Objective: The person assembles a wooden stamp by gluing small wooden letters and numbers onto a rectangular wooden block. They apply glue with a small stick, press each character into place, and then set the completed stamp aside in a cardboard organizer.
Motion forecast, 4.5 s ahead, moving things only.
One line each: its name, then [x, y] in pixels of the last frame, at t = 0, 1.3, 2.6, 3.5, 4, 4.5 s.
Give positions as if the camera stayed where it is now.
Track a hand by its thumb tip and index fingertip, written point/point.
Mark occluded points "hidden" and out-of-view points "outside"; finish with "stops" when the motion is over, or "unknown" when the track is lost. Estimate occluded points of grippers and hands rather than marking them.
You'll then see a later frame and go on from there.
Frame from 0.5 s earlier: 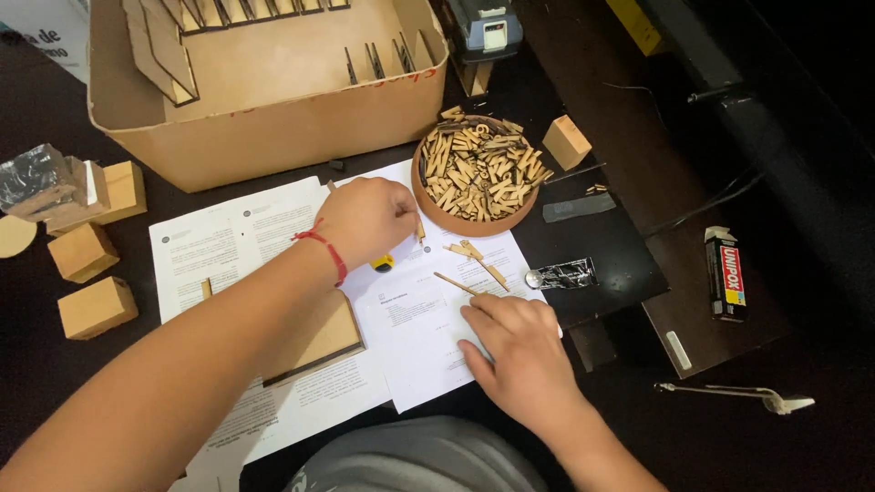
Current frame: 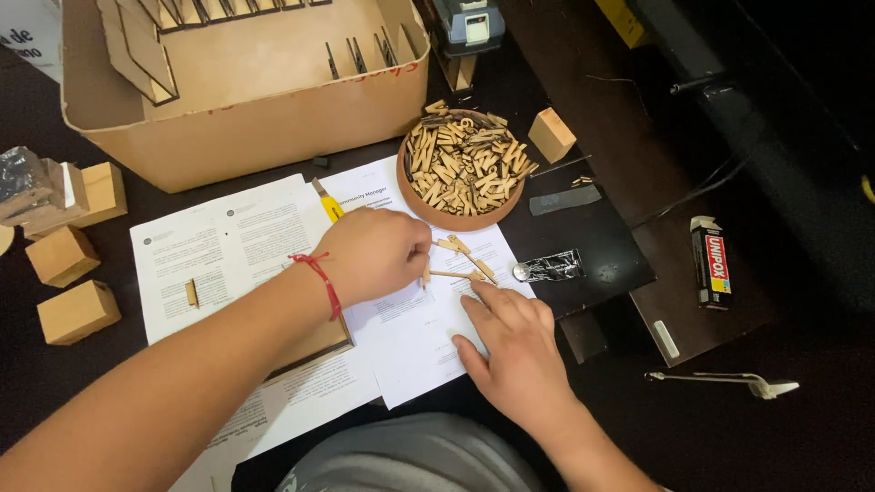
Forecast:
black and silver glue tube: [548, 268] [548, 268] [548, 268] [533, 268] [463, 286] [462, 300]
small wooden character piece: [425, 269] [412, 299] [419, 300] stops
small wooden character piece: [446, 245] hidden [431, 297] stops
thin wooden stick: [454, 275] [434, 277] [440, 282] stops
left hand: [413, 255]/[408, 270] [404, 279]/[413, 278] [411, 297]/[410, 294] [424, 262]/[428, 269] [432, 281]/[443, 272] [426, 279]/[421, 282]
right hand: [456, 339]/[464, 299] [454, 264]/[452, 261] [445, 309]/[437, 290] [561, 272]/[558, 262] [482, 291]/[480, 289] [460, 289]/[453, 281]

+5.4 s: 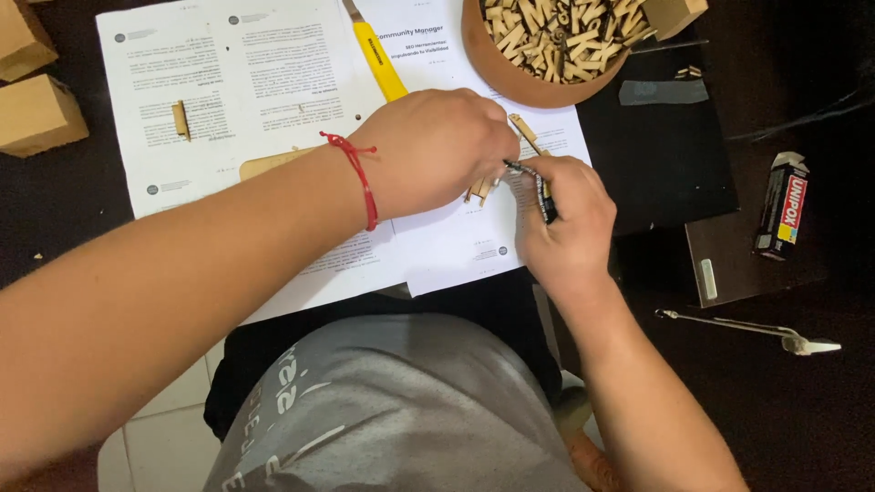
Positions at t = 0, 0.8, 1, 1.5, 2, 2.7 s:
black and silver glue tube: [540, 190] [558, 155] [548, 161] [544, 191] [529, 211] [513, 240]
left hand: [474, 163]/[469, 177] [511, 101]/[529, 126] [533, 201]/[514, 208] [517, 225]/[493, 246] [503, 216]/[489, 263] [511, 233]/[469, 266]
right hand: [528, 175]/[523, 168] [595, 167]/[581, 179] [580, 190]/[557, 205] [546, 219]/[534, 245] [511, 233]/[501, 271] [511, 246]/[520, 267]

